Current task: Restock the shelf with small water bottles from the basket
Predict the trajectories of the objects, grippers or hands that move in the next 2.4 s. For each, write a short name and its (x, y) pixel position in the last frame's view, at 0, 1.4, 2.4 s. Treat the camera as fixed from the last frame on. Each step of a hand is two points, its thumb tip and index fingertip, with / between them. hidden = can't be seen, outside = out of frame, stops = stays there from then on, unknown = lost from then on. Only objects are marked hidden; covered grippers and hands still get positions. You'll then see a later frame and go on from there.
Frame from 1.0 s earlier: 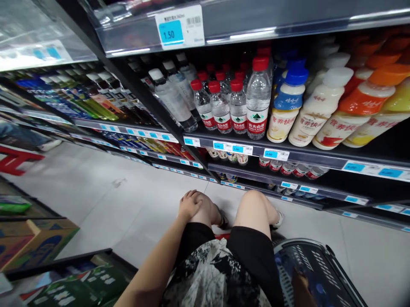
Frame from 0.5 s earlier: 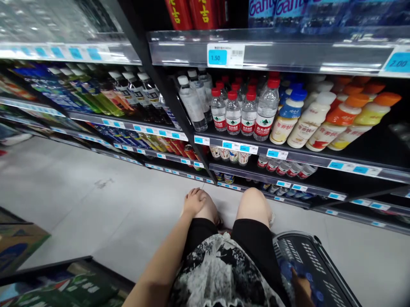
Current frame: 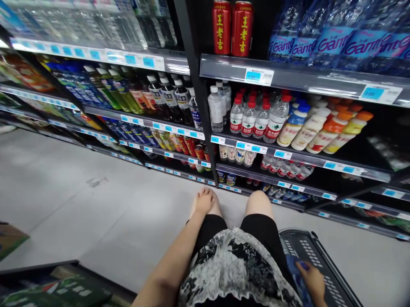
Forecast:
small Ganten water bottle with blue label: (295, 271) (253, 213) (246, 216)
left hand: (212, 197)/(214, 193) (245, 212)/(249, 221) (238, 209)/(245, 227)

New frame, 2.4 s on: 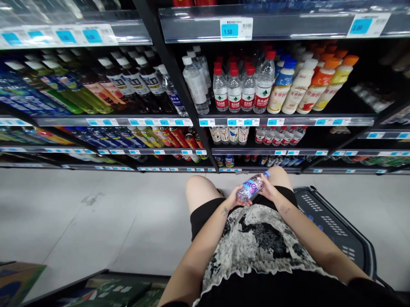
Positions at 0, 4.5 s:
small Ganten water bottle with blue label: (251, 188) outside
left hand: (243, 184)/(252, 197) (214, 183)/(210, 178)
right hand: (259, 174)/(255, 179) (241, 199)/(239, 198)

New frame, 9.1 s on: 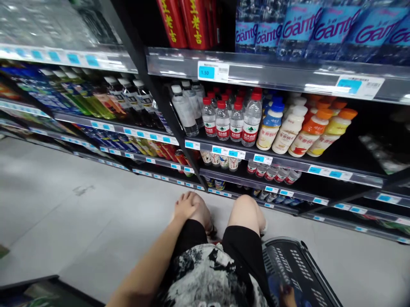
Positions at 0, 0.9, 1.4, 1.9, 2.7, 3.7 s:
small Ganten water bottle with blue label: hidden (261, 235) (227, 232) (234, 222) (238, 224) hidden
left hand: (196, 203)/(195, 193) (218, 228)/(228, 232) (213, 229)/(224, 247) (225, 228)/(230, 237) (228, 255)/(230, 227) (190, 225)/(190, 207)

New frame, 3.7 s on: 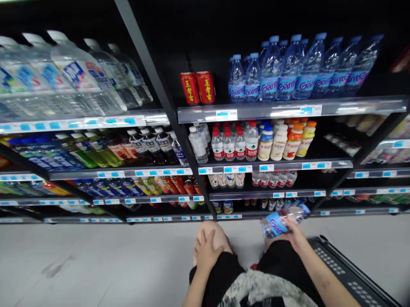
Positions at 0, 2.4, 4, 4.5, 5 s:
left hand: (220, 248)/(214, 231) (202, 221)/(198, 217) unknown

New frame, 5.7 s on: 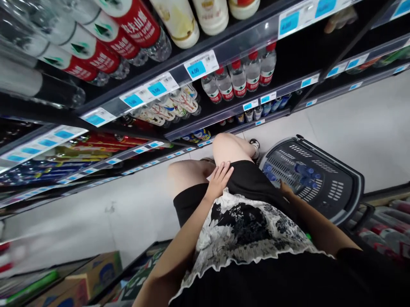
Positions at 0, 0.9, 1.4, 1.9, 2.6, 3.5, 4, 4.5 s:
small Ganten water bottle with blue label: hidden hidden hidden hidden (270, 161) (213, 198) (207, 189) (211, 179)
left hand: (223, 179)/(233, 168) (219, 176)/(222, 167) (219, 177)/(225, 166) (220, 179)/(225, 164) (214, 172)/(216, 165) (204, 177)/(220, 197) (196, 201)/(214, 189) (209, 204)/(220, 187)

